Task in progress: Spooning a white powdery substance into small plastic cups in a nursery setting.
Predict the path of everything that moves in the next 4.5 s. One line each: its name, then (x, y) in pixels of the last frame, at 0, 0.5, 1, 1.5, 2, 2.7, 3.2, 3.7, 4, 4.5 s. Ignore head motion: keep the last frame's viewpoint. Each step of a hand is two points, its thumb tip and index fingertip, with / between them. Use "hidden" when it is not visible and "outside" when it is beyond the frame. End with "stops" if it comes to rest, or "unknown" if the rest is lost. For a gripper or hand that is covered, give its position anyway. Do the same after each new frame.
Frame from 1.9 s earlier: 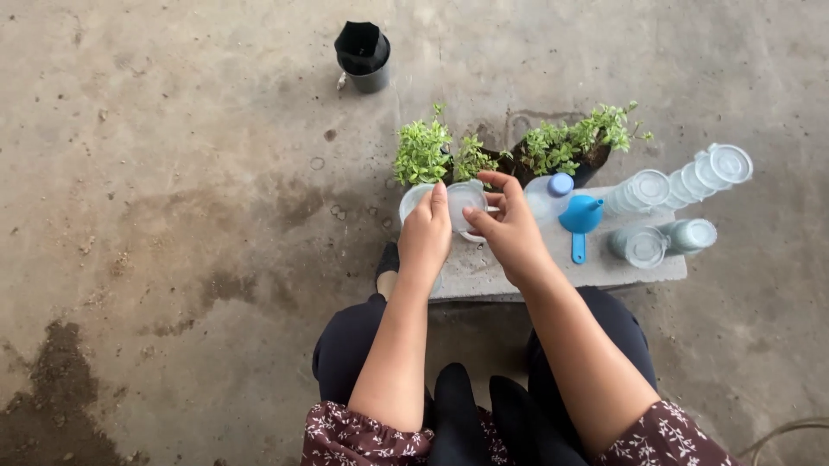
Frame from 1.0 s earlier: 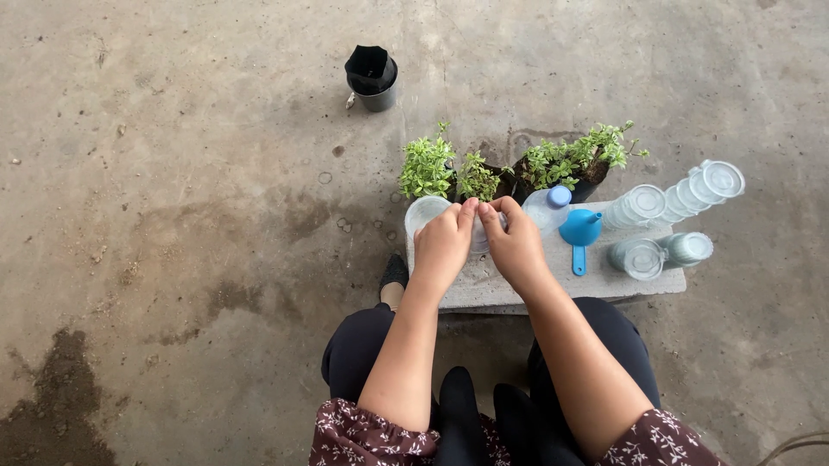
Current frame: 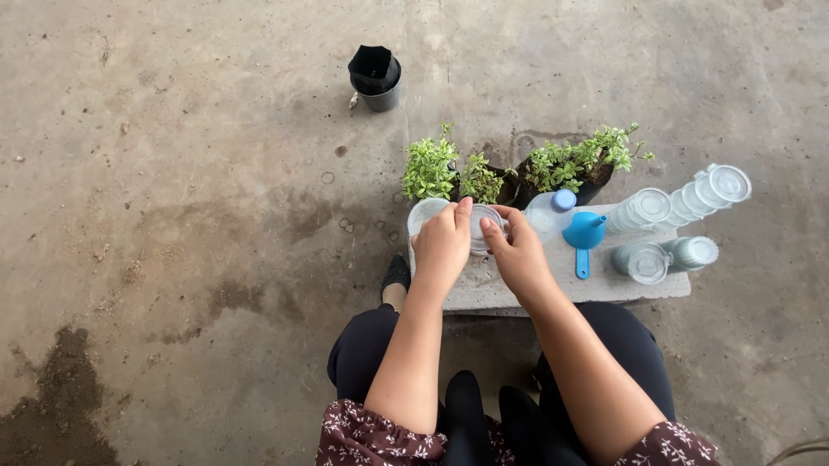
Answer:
small clear plastic cup with hinged lid: (482, 228) (484, 228) (490, 218) (492, 220) (502, 223) (505, 232) (508, 224) (506, 215) (505, 216) (504, 222)
left hand: (470, 196)/(469, 215) (493, 211)/(481, 218) (473, 193)/(478, 222) (478, 195)/(476, 224) (496, 199)/(491, 228) (501, 207)/(491, 236) (489, 200)/(497, 199) (489, 209)/(497, 219) (475, 201)/(468, 222) (480, 209)/(466, 233)
right hand: (485, 220)/(487, 208) (481, 226)/(483, 210) (498, 208)/(501, 193) (496, 213)/(493, 198) (511, 196)/(507, 224) (511, 199)/(511, 227) (525, 192)/(530, 225) (528, 194)/(519, 211) (519, 210)/(514, 220) (518, 224)/(512, 231)

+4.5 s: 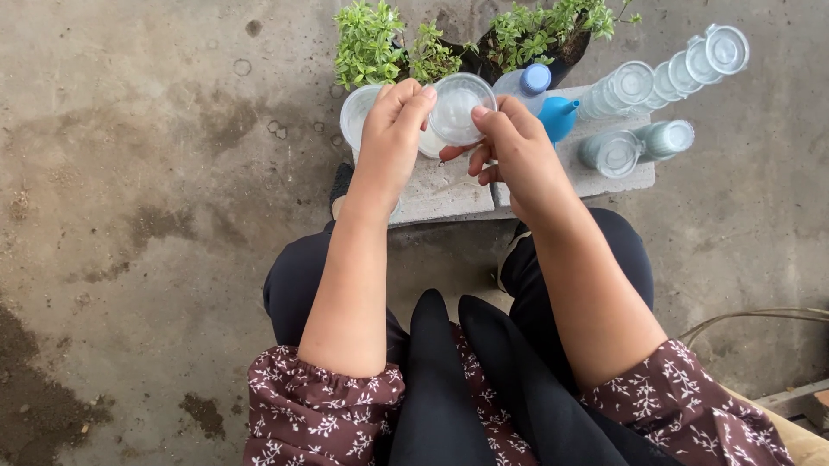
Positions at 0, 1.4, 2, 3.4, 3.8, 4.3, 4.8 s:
small clear plastic cup with hinged lid: (461, 109) (445, 110) (431, 112) (507, 125) (529, 109) (552, 99) (555, 98)
left hand: (428, 91)/(411, 127) (410, 102)/(406, 144) (414, 128)/(413, 100) (492, 105)/(503, 131) (517, 97)/(504, 87) (539, 119)/(530, 77) (539, 119)/(538, 75)
right hand: (478, 111)/(471, 121) (470, 107)/(476, 107) (453, 122)/(451, 103) (525, 133)/(524, 99) (531, 129)/(546, 73) (560, 122)/(584, 64) (567, 114)/(588, 59)

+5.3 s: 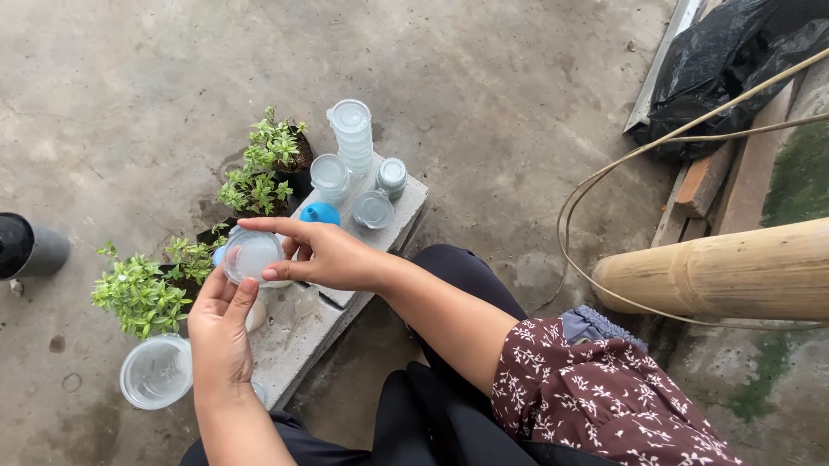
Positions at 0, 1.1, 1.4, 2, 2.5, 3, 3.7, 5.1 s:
small clear plastic cup with hinged lid: (253, 256) (252, 281) (253, 285) (243, 285) (238, 254) (257, 235) (222, 282) (261, 396)
left hand: (253, 278)/(235, 249) (218, 268)/(237, 265) (230, 265)/(250, 268) (209, 272)/(233, 272) (223, 273)/(221, 267) (253, 264)/(237, 246) (225, 305)/(207, 281) (242, 410)/(244, 401)
right hand: (267, 274)/(240, 223) (262, 306)/(229, 246) (269, 307)/(234, 253) (253, 317)/(220, 261) (241, 280)/(217, 222) (272, 232)/(256, 193) (243, 264)/(209, 237) (271, 393)/(271, 369)

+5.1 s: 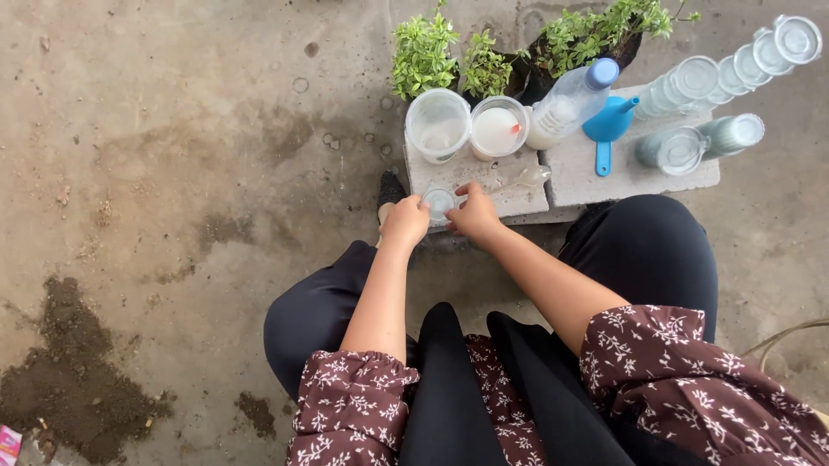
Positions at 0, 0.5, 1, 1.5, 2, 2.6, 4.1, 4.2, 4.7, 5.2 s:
small clear plastic cup with hinged lid: (693, 79) (693, 79) (693, 79) (693, 79) (683, 75) (647, 101) (452, 117) (458, 116) (495, 111) (469, 137)
left hand: (425, 203)/(421, 200) (418, 207)/(416, 201) (422, 199)/(430, 189) (563, 163)/(564, 154) (608, 146)/(610, 97) (628, 155)/(622, 86) (488, 138)/(471, 99) (497, 138)/(479, 97) (524, 138)/(505, 107) (493, 170)/(475, 102)
right hand: (447, 212)/(457, 196) (447, 208)/(450, 188) (473, 204)/(475, 189) (779, 94)/(789, 76) (663, 108)/(682, 43) (650, 108)/(664, 81) (485, 118)/(482, 107) (491, 120)/(488, 108) (531, 100)/(525, 101) (538, 46)/(529, 52)

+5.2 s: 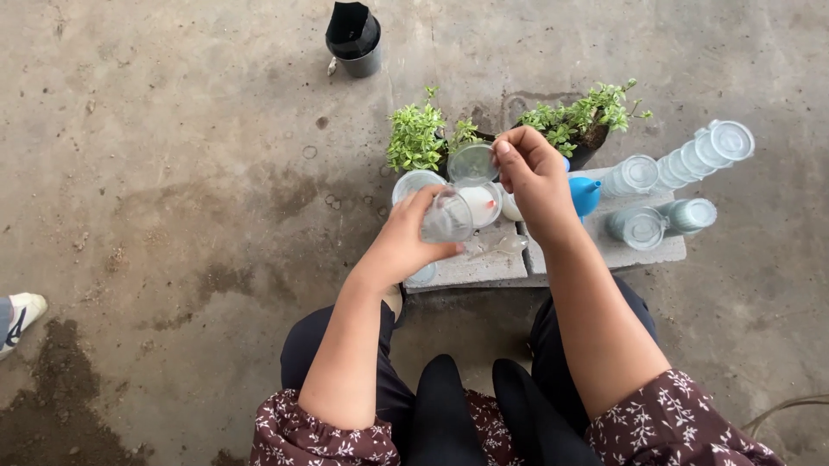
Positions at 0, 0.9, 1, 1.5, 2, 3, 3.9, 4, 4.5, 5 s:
small clear plastic cup with hinged lid: (446, 217) (444, 219) (429, 210) (414, 190) (406, 191) (455, 181) (438, 182) (438, 179) (476, 167) (487, 160)
orange plastic spoon: (491, 203) (491, 203) (491, 203) hidden hidden (482, 212) (499, 197) (502, 186) (512, 154) (521, 146)
left hand: (465, 249)/(451, 189) (454, 171)/(458, 199) (428, 162)/(441, 187) (392, 147)/(403, 166) (379, 147)/(390, 169) (436, 139)/(435, 157) (416, 150)/(416, 165) (412, 152)/(413, 167) (449, 156)/(454, 152) (456, 150)/(469, 146)
right hand: (503, 147)/(495, 151) (491, 147)/(487, 132) (491, 158)/(495, 129) (504, 212)/(499, 214) (487, 200)/(486, 200) (493, 217)/(495, 218) (535, 214)/(536, 215) (541, 207)/(543, 206) (561, 174)/(561, 169) (573, 162)/(575, 157)

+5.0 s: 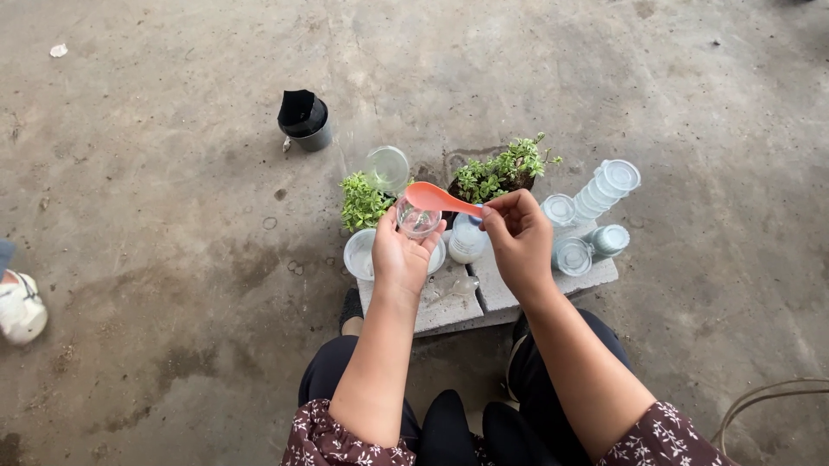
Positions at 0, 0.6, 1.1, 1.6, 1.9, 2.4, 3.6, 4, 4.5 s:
small clear plastic cup with hinged lid: (418, 215) (395, 220) (370, 237) (330, 254) (332, 252) (325, 264) (367, 255) (375, 252) (399, 248)
orange plastic spoon: (440, 201) (411, 215) (390, 224) (421, 261) (417, 265) hidden (432, 261) (441, 244) (433, 220)
left hand: (393, 209)/(405, 204) (369, 211)/(382, 204) (340, 225)/(352, 216) (301, 240)/(319, 235) (312, 239)/(325, 235) (302, 249)/(317, 249) (344, 247)/(347, 234) (350, 245)/(356, 232) (374, 238)/(386, 227)
right hand: (486, 209)/(487, 205) (452, 228)/(444, 230) (438, 229)/(437, 228) (432, 254)/(439, 254) (407, 251)/(400, 239) (440, 263)/(439, 246) (457, 257)/(462, 258) (482, 244)/(482, 243) (481, 217)/(482, 217)

